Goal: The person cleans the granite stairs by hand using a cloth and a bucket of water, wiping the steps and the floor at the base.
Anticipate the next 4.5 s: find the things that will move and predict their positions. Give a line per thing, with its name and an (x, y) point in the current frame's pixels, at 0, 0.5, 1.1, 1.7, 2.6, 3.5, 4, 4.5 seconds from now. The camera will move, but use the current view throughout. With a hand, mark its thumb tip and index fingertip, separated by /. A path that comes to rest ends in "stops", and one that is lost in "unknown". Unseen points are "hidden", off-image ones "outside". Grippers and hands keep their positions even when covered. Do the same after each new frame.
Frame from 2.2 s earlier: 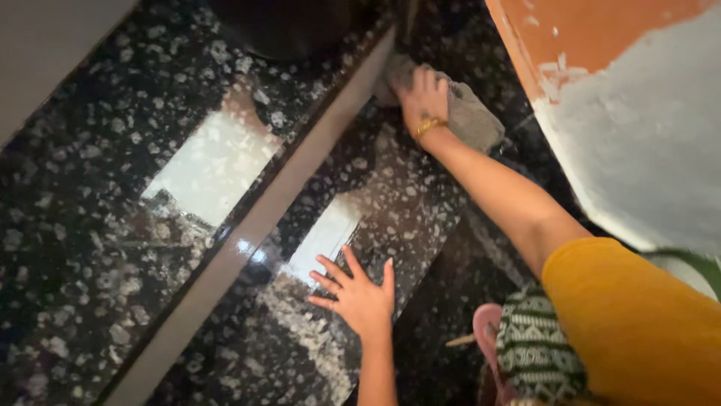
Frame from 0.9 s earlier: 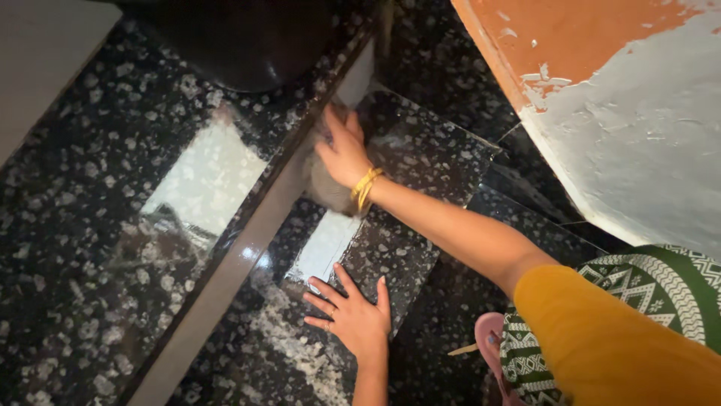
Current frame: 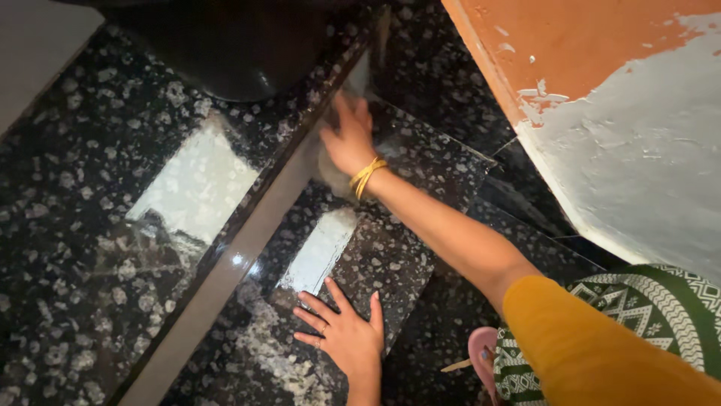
grey-brown cleaning cloth: (341, 158) (361, 150) (366, 153) (438, 123) (449, 117) (542, 251) (436, 208) (410, 173)
left hand: (374, 295)/(325, 279) (376, 294)/(326, 278) (375, 293)/(326, 277) (376, 290)/(327, 276) (376, 291)/(327, 276) (375, 289)/(327, 272) (372, 286)/(325, 270) (436, 287)/(388, 237)
right hand: (333, 125)/(342, 88) (352, 102)/(369, 68) (357, 112)/(372, 100) (395, 95)/(393, 75) (429, 64)/(420, 28) (573, 212)/(554, 189) (436, 204)/(424, 169) (373, 114)/(369, 104)

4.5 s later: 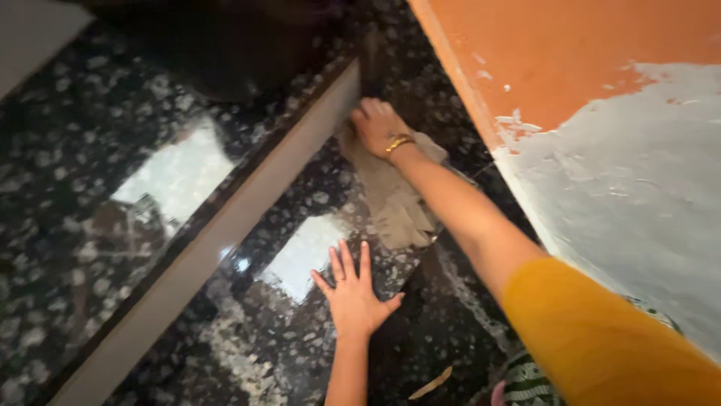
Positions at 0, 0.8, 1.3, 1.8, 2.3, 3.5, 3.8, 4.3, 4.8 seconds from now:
grey-brown cleaning cloth: (391, 186) (461, 189) (441, 143) (431, 194) (376, 165) (424, 198) (337, 176) (339, 159) (358, 141)
right hand: (360, 126)/(357, 116) (458, 176)/(442, 160) (440, 126)/(425, 90) (400, 202)/(384, 174) (353, 165)/(362, 130) (394, 198)/(400, 159) (318, 145)/(346, 131) (334, 120)/(361, 102) (331, 112)/(347, 98)

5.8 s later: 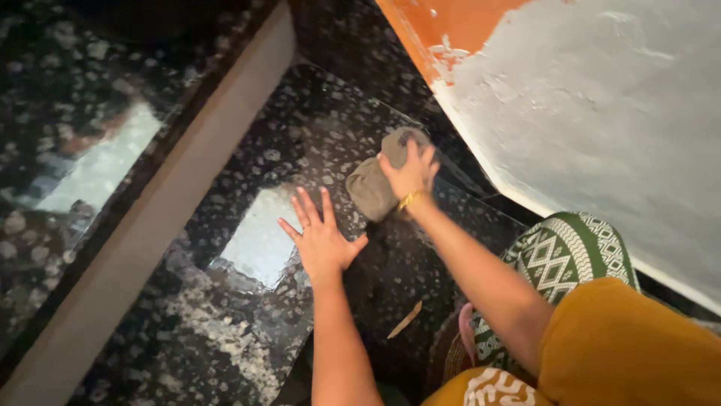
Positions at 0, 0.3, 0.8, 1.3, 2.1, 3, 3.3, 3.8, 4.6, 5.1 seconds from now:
grey-brown cleaning cloth: (385, 175) (383, 185) (372, 256) (419, 193) (408, 214) (441, 248) stops
black plastic bucket: (141, 16) (141, 16) (141, 16) (141, 16) (141, 16) (141, 16) outside outside (367, 156) (362, 164)
left hand: (365, 240)/(321, 188) (367, 238)/(322, 187) (365, 237)/(322, 187) (366, 236)/(322, 186) (364, 236)/(320, 187) (296, 211)/(252, 186) (57, 115)/(102, 102) outside/(13, 6) (325, 202)/(290, 172) (378, 276)/(349, 221)
right hand: (378, 162)/(409, 142) (396, 144)/(406, 155) (386, 195)/(372, 203) (387, 200)/(395, 177) (389, 226)/(398, 202) outside outside outside (418, 144)/(419, 108) (441, 176)/(443, 144)

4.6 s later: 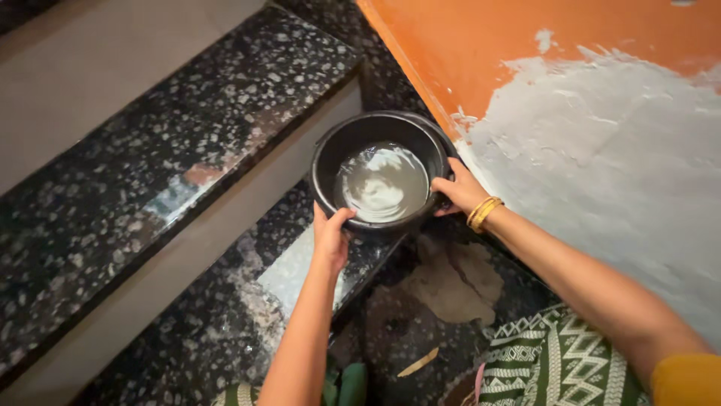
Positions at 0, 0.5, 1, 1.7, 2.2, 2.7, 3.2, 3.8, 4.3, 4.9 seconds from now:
grey-brown cleaning cloth: (453, 282) (453, 282) (453, 282) (453, 282) (453, 282) (453, 282) (442, 262) (532, 317) (406, 292) (428, 288)
small dry tan leaf: (419, 363) (419, 363) (419, 363) (406, 368) (426, 291) hidden hidden hidden hidden hidden
left hand: (351, 210)/(332, 188) (395, 300)/(378, 247) (361, 278)/(378, 240) (360, 272)/(376, 244) (360, 273)/(377, 243) (361, 272)/(376, 243) (359, 281)/(376, 244) (362, 283)/(373, 248) (361, 282)/(372, 252) (363, 282)/(374, 247)
right hand: (432, 182)/(440, 158) (460, 219)/(467, 195) (469, 305)/(469, 280) (413, 377)/(413, 368) (437, 284)/(418, 289) (376, 95)/(382, 102) (429, 279)/(416, 247) (520, 278)/(552, 284) (378, 294)/(391, 273) (409, 293)/(416, 272)

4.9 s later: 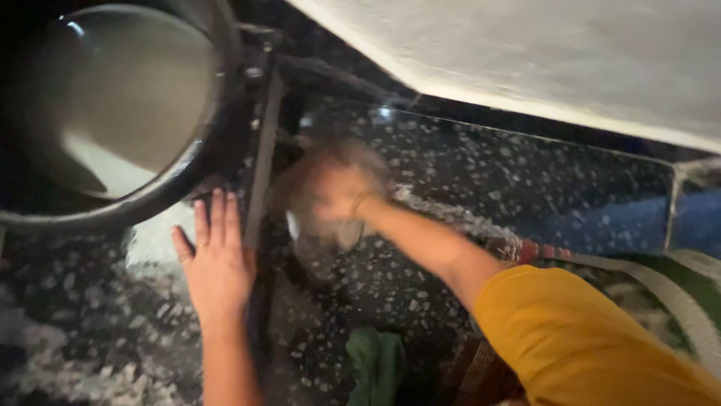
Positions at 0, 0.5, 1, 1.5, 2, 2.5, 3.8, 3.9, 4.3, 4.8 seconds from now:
grey-brown cleaning cloth: (336, 192) (526, 252) (382, 148) (447, 123) (606, 164) (539, 167) (641, 244) (623, 294) (637, 241) (545, 190)
left hand: (244, 248)/(228, 196) (245, 242)/(228, 191) (242, 246)/(226, 193) (238, 250)/(220, 190) (199, 243)/(191, 203) (218, 249)/(205, 200) unknown
right hand: (317, 212)/(312, 182) (505, 230)/(536, 218) (379, 128)/(391, 102) (441, 120)/(431, 94) (612, 176)/(622, 146) (472, 173)/(497, 131) (624, 269)/(658, 252) (613, 303)/(646, 290) (629, 205)/(665, 187) (542, 153)/(570, 142)

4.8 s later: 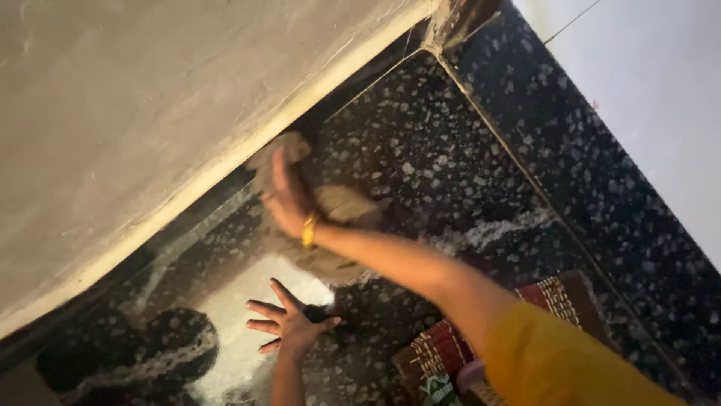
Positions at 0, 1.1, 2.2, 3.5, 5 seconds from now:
grey-brown cleaning cloth: (315, 214) (351, 147) (491, 242) (453, 184) (270, 399)
left hand: (339, 321)/(267, 283) (342, 322)/(271, 282) (340, 320)/(268, 282) outside outside
right hand: (289, 175)/(305, 135) (365, 78)/(375, 75) (494, 232)/(507, 214) (455, 152)/(478, 130) (239, 378)/(231, 346)

